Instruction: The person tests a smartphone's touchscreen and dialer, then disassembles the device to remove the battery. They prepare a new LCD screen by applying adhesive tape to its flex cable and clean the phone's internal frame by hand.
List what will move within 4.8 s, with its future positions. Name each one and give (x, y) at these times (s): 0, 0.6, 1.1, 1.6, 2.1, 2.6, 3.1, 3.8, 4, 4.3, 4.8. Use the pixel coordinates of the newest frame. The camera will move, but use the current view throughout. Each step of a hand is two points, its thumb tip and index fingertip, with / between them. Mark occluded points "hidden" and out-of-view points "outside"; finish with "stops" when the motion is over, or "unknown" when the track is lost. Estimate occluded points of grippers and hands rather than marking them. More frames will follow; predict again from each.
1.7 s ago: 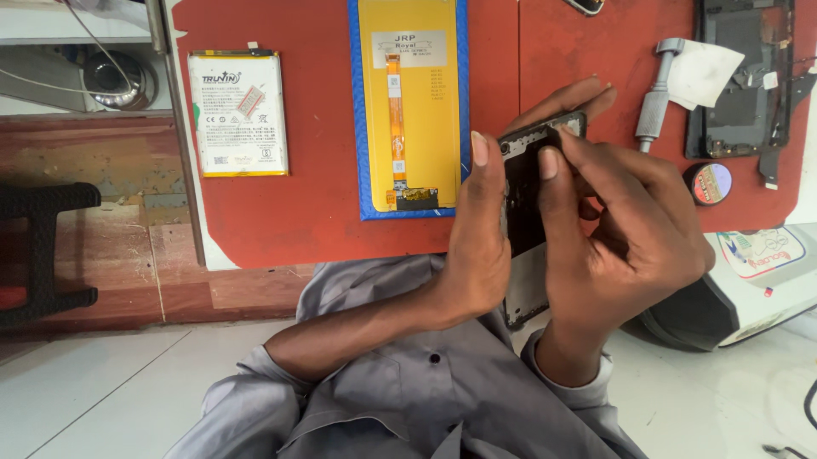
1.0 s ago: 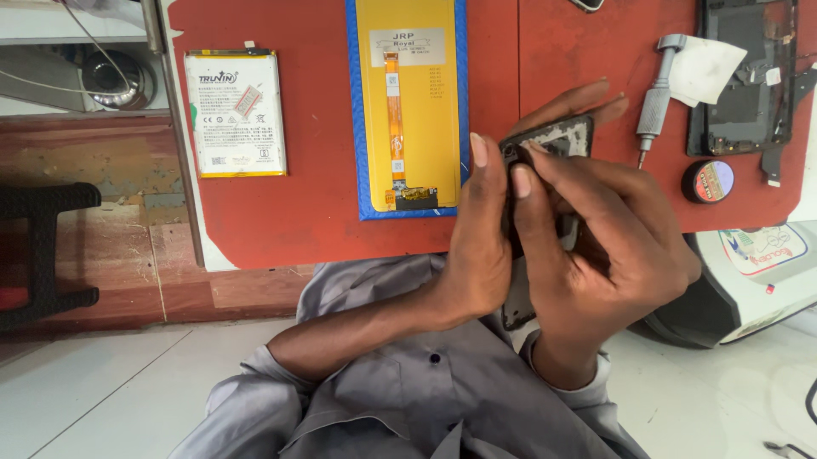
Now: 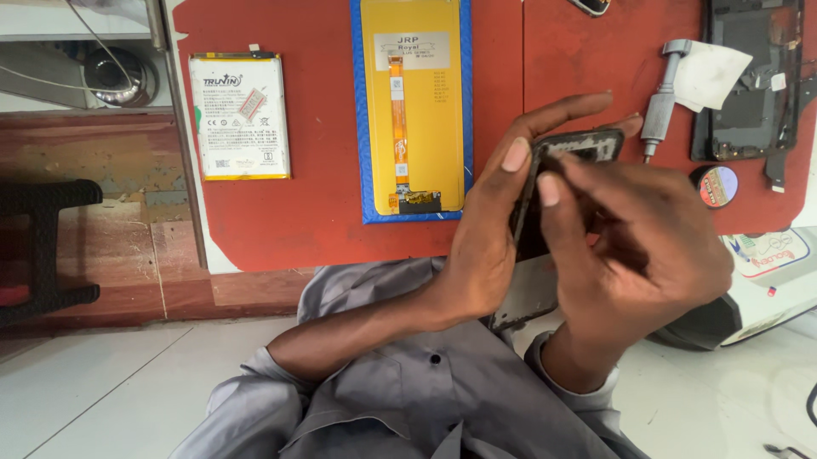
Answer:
gray and black phone frame: (551, 226) (547, 230) (553, 230) (556, 230) (570, 205) (549, 168) (551, 172) (545, 168) (543, 168) (549, 170) (610, 207)
left hand: (509, 143)/(598, 114) (520, 156)/(608, 116) (522, 143)/(599, 112) (543, 141)/(616, 123) (538, 94)/(607, 71) (510, 64)/(580, 39) (506, 68)/(579, 49) (501, 65)/(565, 44) (507, 66)/(570, 42) (519, 75)/(581, 60) (578, 164)/(615, 105)
right hand: (552, 181)/(583, 163) (545, 175)/(570, 164) (551, 185)/(567, 168) (575, 156)/(593, 135) (551, 195)/(562, 176) (507, 269)/(521, 240) (513, 273)/(520, 243) (507, 283)/(514, 261) (510, 262)/(519, 241) (546, 273)/(542, 246) (721, 170)/(720, 161)

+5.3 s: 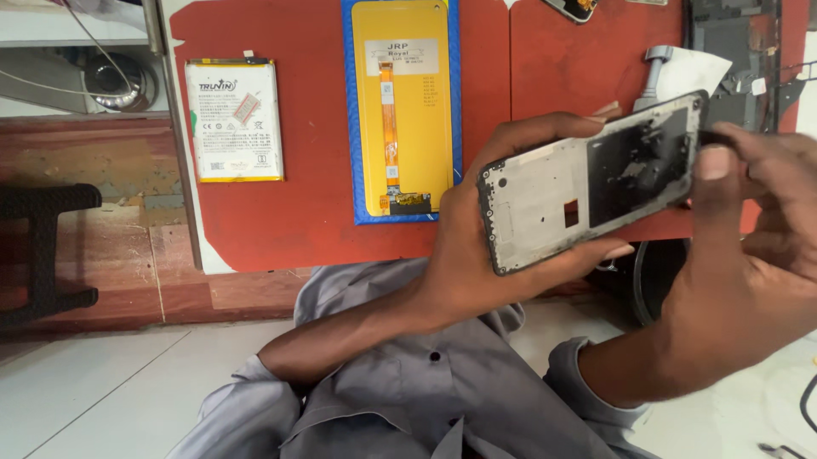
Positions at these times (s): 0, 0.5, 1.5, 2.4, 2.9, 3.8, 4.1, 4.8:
gray and black phone frame: (592, 182) (595, 197) (602, 227) (590, 238) (578, 235) (582, 246) (550, 241) (540, 233)
small black scraping piece: (715, 139) hidden hidden hidden hidden hidden (656, 191) hidden
left hand: (611, 258)/(573, 149) (590, 256)/(533, 118) (588, 296)/(572, 180) (576, 299)/(567, 198) (579, 291)/(562, 197) (568, 296)/(564, 176) (563, 258)/(551, 125) (492, 186)/(545, 190)
right hand: (707, 165)/(722, 154) (532, 201)/(557, 178) (533, 250)/(543, 226) (513, 266)/(527, 246) (556, 199)/(584, 179) (529, 289)/(531, 261) (637, 202)/(658, 182) (570, 151)/(591, 136)

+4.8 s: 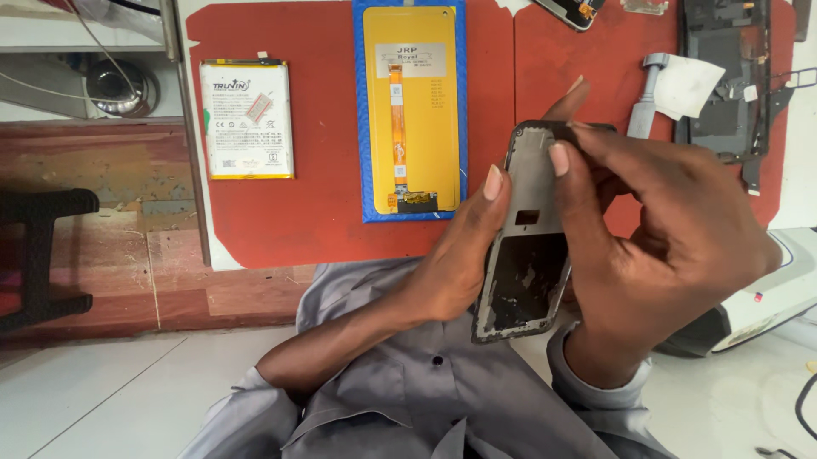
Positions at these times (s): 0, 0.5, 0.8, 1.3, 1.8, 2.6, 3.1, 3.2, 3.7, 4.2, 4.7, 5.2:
gray and black phone frame: (536, 232) (526, 231) (527, 233) (530, 220) (527, 223) (526, 220) (522, 205) stops
left hand: (489, 187)/(540, 191) (508, 235)/(513, 159) (490, 165)/(567, 245) (504, 168)/(567, 176) (492, 143)/(567, 210) (491, 142)/(566, 178) (484, 131)/(555, 144) (484, 131)/(555, 127) (480, 118)/(556, 111) (489, 120)/(557, 116) (494, 118)/(562, 116) (497, 127)/(563, 131)
right hand: (565, 151)/(585, 136) (556, 174)/(566, 155) (568, 155)/(575, 137) (542, 167)/(561, 162) (520, 211)/(535, 196) (526, 195)/(537, 180) (493, 285)/(503, 265) (502, 266)/(513, 245) (496, 294)/(505, 270) (500, 326)/(492, 294) (491, 331)/(501, 289) (500, 323)/(495, 291)

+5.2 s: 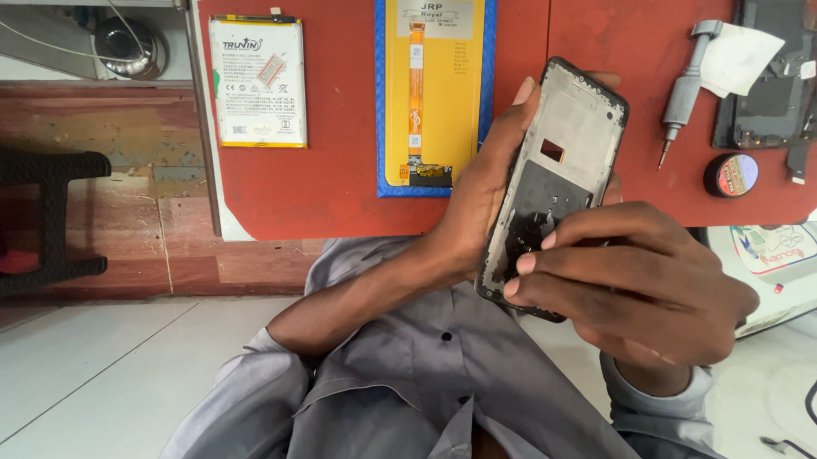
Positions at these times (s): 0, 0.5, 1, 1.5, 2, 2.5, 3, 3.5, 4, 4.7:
gray and black phone frame: (553, 185) (555, 188) (565, 193) (603, 252) (696, 211) (629, 181) (595, 177) (589, 181) (590, 183) (564, 270)
left hand: (531, 97)/(604, 105) (533, 89)/(609, 106) (536, 91)/(628, 159) (621, 142)/(682, 157) (672, 286)/(667, 103) (675, 291)/(612, 60) (631, 275)/(568, 69) (629, 285)/(595, 87) (616, 283)/(591, 104) (579, 325)/(606, 118)
right hand: (523, 309)/(520, 275) (512, 314)/(524, 272) (724, 215)/(719, 226) (736, 241)/(738, 251) outside/(755, 201) (803, 232)/(777, 237) (597, 130)/(631, 103) (595, 144)/(619, 111) (579, 149)/(603, 117) outside/(806, 169)

